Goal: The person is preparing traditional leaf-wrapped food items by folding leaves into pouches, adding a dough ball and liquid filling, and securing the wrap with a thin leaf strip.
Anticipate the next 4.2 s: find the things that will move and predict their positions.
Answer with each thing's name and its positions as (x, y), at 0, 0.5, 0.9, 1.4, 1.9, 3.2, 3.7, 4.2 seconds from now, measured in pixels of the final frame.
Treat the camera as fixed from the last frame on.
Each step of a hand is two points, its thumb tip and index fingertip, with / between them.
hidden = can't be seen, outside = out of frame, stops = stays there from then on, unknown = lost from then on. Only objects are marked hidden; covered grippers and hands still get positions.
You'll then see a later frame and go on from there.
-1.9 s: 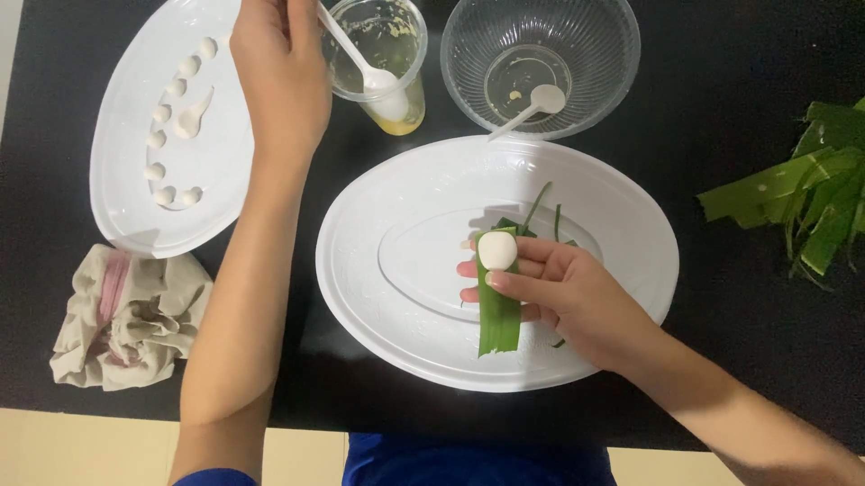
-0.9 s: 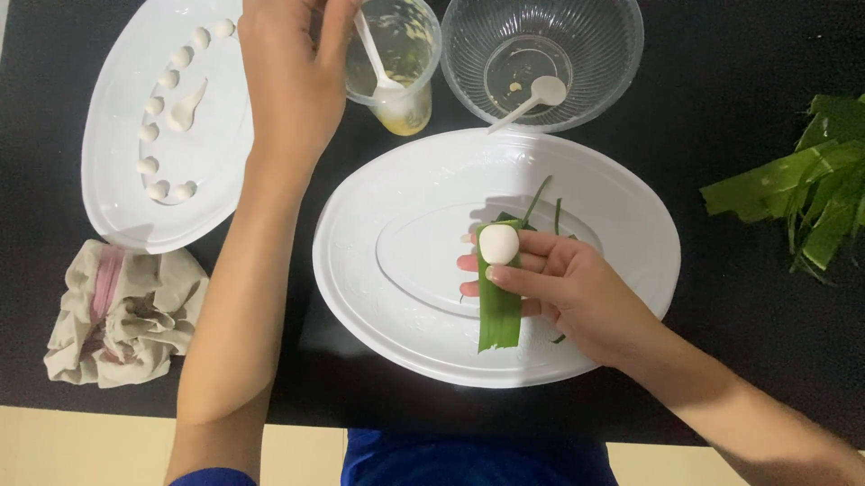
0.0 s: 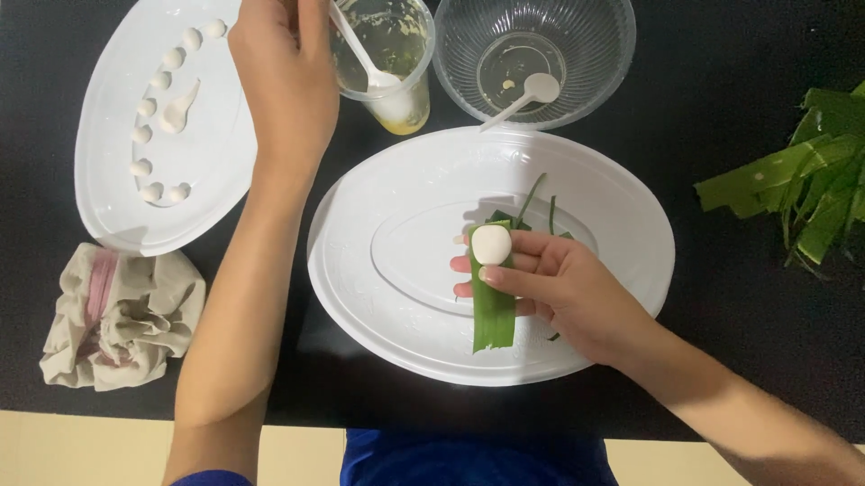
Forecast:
large white plastic spoon: (368, 63) (366, 58) (370, 67) (365, 61) (366, 65) (361, 66) (346, 55) (328, 41)
left hand: outside/(307, 36) outside/(292, 29) outside/(297, 42) outside/(275, 43) (304, 9)/(284, 52) (298, 6)/(282, 38) unknown

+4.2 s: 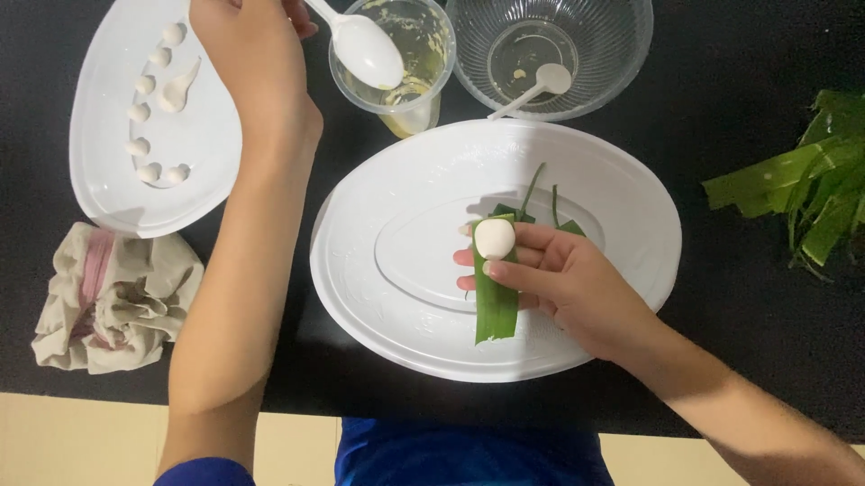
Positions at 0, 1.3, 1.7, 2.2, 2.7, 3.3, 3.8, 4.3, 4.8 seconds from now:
large white plastic spoon: (335, 20) (405, 213) (406, 215) (396, 212) (415, 226) (327, 78) (371, 89) stops
wide green leaf wrapper: (496, 283) (493, 272) (492, 274) (491, 274) (489, 277) (491, 266) (489, 285) stops
left hand: outside (333, 173)/(349, 149) (335, 177)/(351, 153) (319, 177)/(334, 155) (337, 208)/(350, 187) (252, 80)/(254, 70) (444, 205)/(462, 193) (471, 226)/(477, 204) (468, 225)/(475, 209)
right hand: (494, 271)/(472, 231) (517, 230)/(476, 228) (517, 231)/(475, 229) (515, 229)/(474, 227) (510, 234)/(471, 233) (495, 266)/(472, 213) (484, 278)/(467, 234) (474, 282)/(462, 243) (484, 267)/(456, 263)

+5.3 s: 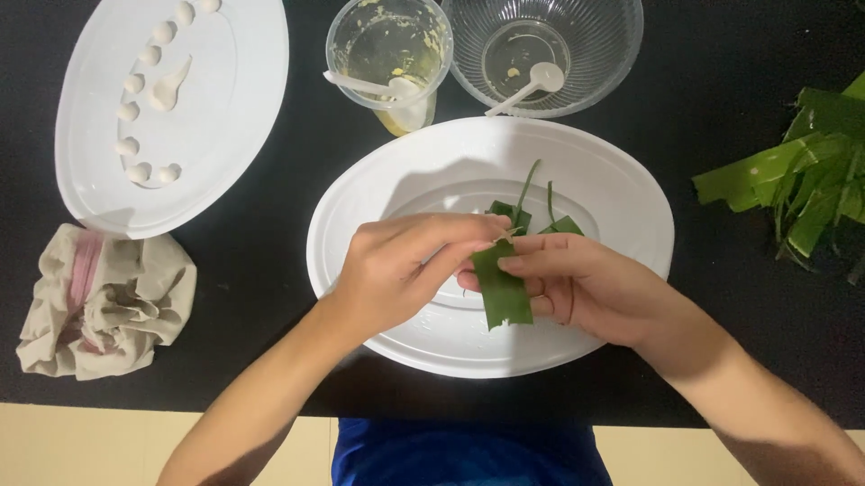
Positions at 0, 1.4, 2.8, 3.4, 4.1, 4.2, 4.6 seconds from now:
wide green leaf wrapper: (501, 277) (513, 271) (491, 261) (490, 256) (485, 242) (488, 244) (501, 240)
left hand: (488, 236)/(503, 231) (498, 255)/(519, 238) (489, 243)/(492, 218) (487, 239)/(482, 199) (474, 230)/(476, 197) (476, 230)/(488, 206) (484, 239)/(504, 223)
right hand: (504, 252)/(466, 258) (540, 216)/(486, 243) (494, 267)/(468, 224) (492, 257)/(471, 257) (501, 257)/(473, 249) (502, 257)/(476, 251) (509, 246)/(479, 249)

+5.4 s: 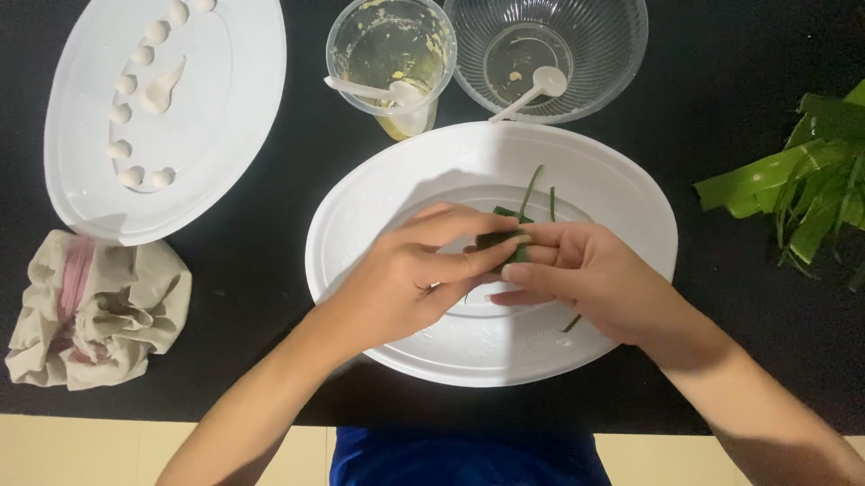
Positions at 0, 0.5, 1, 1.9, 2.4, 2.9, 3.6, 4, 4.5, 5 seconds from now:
wide green leaf wrapper: (504, 248) (495, 257) (462, 221) (457, 214) (453, 210) (474, 236) (501, 252) (504, 258) (496, 249) (500, 248)
thin green leaf strip: hidden hidden hidden hidden outside (773, 224) (528, 300) (555, 226) (515, 286) (503, 263)
left hand: (496, 273)/(521, 252) (493, 257)/(504, 240) (453, 225)/(456, 195) (447, 212)/(449, 184) (443, 209)/(441, 181) (463, 234)/(476, 206) (497, 250)/(493, 229) (505, 261)/(496, 229) (492, 248)/(484, 206) (501, 246)/(497, 212)
right hand: (510, 276)/(476, 245) (496, 279)/(476, 250) (565, 226)/(558, 204) outside outside (669, 211)/(650, 206) (517, 256)/(508, 226) (524, 238)/(517, 219) (500, 261)/(495, 236) (501, 265)/(497, 242)

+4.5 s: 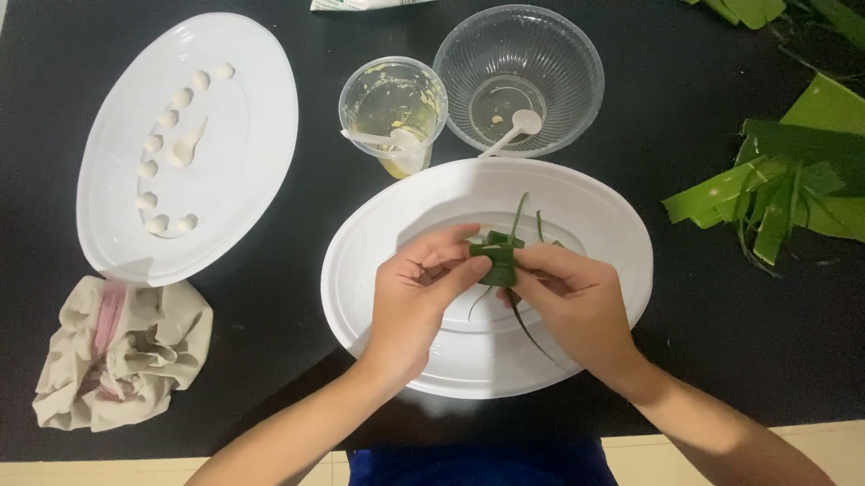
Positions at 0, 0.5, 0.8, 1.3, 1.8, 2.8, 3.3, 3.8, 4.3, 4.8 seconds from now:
wide green leaf wrapper: (493, 265) (496, 264) (494, 265) (472, 247) (481, 252) (493, 256) stops
thin green leaf strip: (512, 297) (500, 277) (497, 288) (478, 277) (476, 254) (508, 250) (500, 247) stops
left hand: (490, 263)/(480, 228) (498, 260)/(491, 232) (496, 257)/(493, 236) (468, 241)/(467, 220) (478, 246)/(476, 225) (487, 249)/(488, 224) (486, 251)/(488, 230) (481, 256)/(488, 237) (485, 260)/(492, 242) (493, 263)/(493, 248)
right hand: (498, 275)/(491, 254) (499, 280)/(493, 260) (500, 282)/(500, 250) (487, 292)/(479, 279) (492, 283)/(483, 286) (522, 263)/(519, 242) (518, 266)/(511, 246) (497, 282)/(497, 248) (510, 272)/(508, 248) (507, 265)/(503, 251)

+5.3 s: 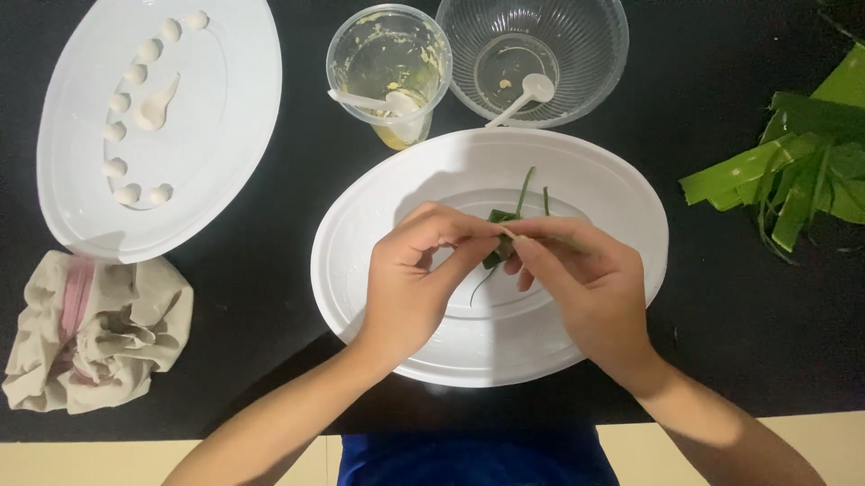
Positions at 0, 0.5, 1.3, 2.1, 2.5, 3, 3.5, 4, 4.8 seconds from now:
left hand: (493, 237)/(499, 228) (477, 232)/(487, 233) (479, 237)/(487, 243) (474, 235)/(483, 241) (472, 234)/(483, 236) (470, 230)/(482, 238) (476, 233)/(486, 237) (472, 232)/(485, 238) (477, 234)/(487, 228)
right hand: (522, 247)/(510, 224) (508, 256)/(527, 231) (500, 265)/(529, 203) (491, 269)/(508, 213) (499, 262)/(504, 215) (500, 266)/(505, 208) (500, 268)/(521, 206) (503, 262)/(514, 200) (493, 266)/(503, 205)

